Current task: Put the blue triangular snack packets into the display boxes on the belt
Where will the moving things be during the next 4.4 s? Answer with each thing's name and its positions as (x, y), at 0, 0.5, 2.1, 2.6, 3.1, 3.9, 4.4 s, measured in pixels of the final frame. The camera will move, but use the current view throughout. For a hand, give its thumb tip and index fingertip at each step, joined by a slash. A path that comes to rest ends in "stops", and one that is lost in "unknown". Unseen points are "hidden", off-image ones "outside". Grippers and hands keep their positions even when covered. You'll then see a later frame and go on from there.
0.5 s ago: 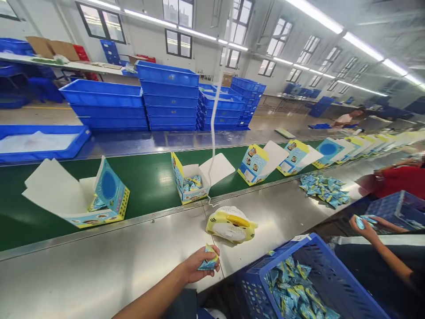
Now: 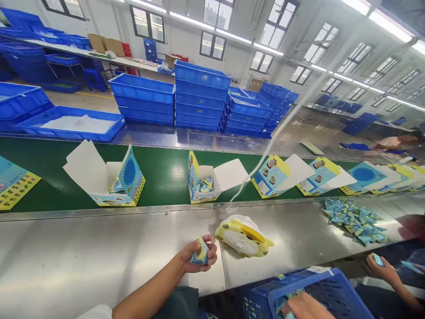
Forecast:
blue triangular snack packet: (200, 253) (206, 285) hidden hidden hidden hidden hidden
left hand: (208, 251)/(218, 249) (213, 268)/(229, 275) unknown

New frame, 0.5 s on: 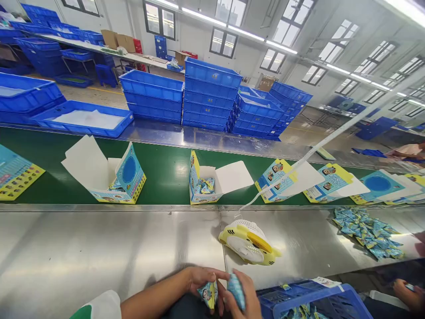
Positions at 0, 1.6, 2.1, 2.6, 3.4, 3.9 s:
right hand: (227, 294)/(233, 273) outside outside outside outside outside

